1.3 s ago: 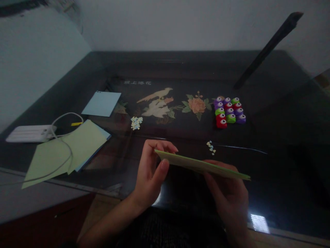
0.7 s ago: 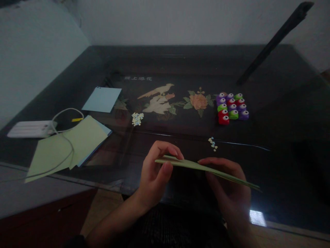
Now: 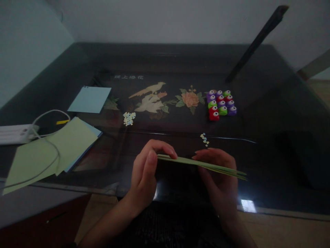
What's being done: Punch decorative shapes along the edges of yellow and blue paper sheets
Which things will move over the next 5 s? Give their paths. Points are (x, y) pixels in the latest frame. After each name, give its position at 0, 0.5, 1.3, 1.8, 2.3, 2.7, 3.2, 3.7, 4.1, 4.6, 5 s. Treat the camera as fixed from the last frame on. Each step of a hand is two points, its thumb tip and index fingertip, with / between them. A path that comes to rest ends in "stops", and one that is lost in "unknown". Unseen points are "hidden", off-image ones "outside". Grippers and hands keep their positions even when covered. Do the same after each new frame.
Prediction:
yellow paper sheet: (195, 164) (191, 164) (191, 160) (192, 161) (179, 142) (178, 142) (176, 145) (177, 142) (178, 145) stops
red craft punch: (214, 116) (214, 116) (214, 116) (214, 116) (214, 116) (214, 116) (214, 116) (214, 116) (214, 116) (206, 111) (202, 108)
green craft punch: (223, 111) (223, 111) (223, 111) (223, 111) (223, 111) (223, 111) (223, 111) (223, 111) (223, 111) (221, 111) (210, 109)
green craft punch: (212, 105) (212, 105) (212, 105) (212, 105) (212, 105) (212, 105) (212, 105) (212, 105) (212, 105) (196, 102) (184, 99)
left hand: (153, 151)/(171, 156) (166, 163)/(167, 155) (168, 158)/(170, 159) (167, 159)/(168, 159) (163, 150)/(161, 139) (163, 148)/(155, 134) (159, 143)/(159, 126) (158, 141)/(156, 125) (157, 137)/(155, 123) (223, 119)/(226, 96) (203, 113)/(209, 93)
right hand: (200, 166)/(209, 151) (200, 165)/(211, 150) (203, 163)/(205, 156) (202, 163)/(204, 154) (202, 166)/(213, 146) (204, 165)/(206, 148) (197, 160)/(196, 144) (198, 157)/(194, 143) (216, 149)/(209, 141) (224, 92)/(222, 89) (208, 94)/(210, 88)

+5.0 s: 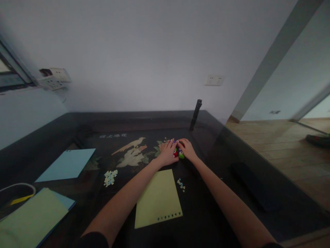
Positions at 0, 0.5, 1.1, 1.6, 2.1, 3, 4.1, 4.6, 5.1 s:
red craft punch: (176, 154) (151, 154) (147, 158) hidden hidden (145, 155) (153, 155) (152, 156) hidden
green craft punch: (181, 155) (159, 156) hidden hidden (167, 155) hidden (158, 153) stops
green craft punch: (161, 150) (151, 149) (147, 149) (145, 148) (143, 148) (144, 155) stops
purple craft punch: hidden hidden (151, 146) (152, 144) (150, 153) stops
left hand: (177, 159)/(177, 143) (151, 160)/(155, 141) (152, 146)/(152, 141) (153, 144)/(154, 139) (156, 158)/(159, 154) (180, 181)/(183, 179) (156, 144)/(155, 141) (155, 149)/(153, 142) (159, 154)/(156, 145)

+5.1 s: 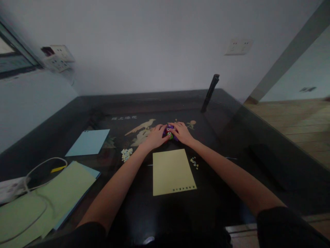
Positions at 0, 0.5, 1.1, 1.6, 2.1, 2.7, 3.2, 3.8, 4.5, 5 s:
left hand: (170, 135)/(167, 126) (171, 139)/(167, 127) (172, 137)/(169, 123) outside/(185, 247) (184, 242)/(173, 236) outside/(174, 241) outside/(172, 243) outside outside outside
right hand: (169, 130)/(168, 125) (173, 126)/(169, 123) (173, 124)/(171, 123) (185, 201)/(197, 207) (185, 216)/(196, 219) (189, 231)/(200, 232) (190, 240)/(197, 239) (191, 247)/(196, 240) outside/(204, 240) outside/(203, 235)

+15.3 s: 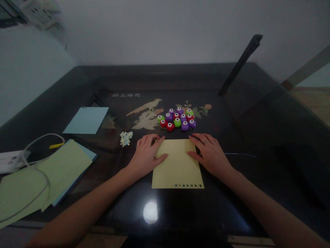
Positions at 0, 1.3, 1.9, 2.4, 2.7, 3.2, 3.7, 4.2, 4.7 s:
yellow paper sheet: (177, 163) (180, 165) (179, 169) (179, 168) (179, 168) (180, 162) (178, 142) (176, 134) (176, 133)
purple craft punch: (169, 117) (169, 117) (169, 117) (169, 115) (169, 116) (196, 113) (214, 154) (202, 157) (202, 157)
left hand: (165, 153)/(165, 138) (163, 144)/(160, 144) (166, 152)/(163, 155) (166, 151)/(165, 153) (166, 151)/(165, 152) (164, 148)/(162, 151) (157, 140)/(155, 143) stops
right hand: (189, 150)/(189, 137) (193, 151)/(192, 147) (197, 142)/(197, 146) (168, 116)/(167, 113) (169, 115)/(168, 115) (195, 118)/(196, 111) (208, 162)/(207, 145) (201, 163)/(197, 151) (201, 162)/(198, 154)

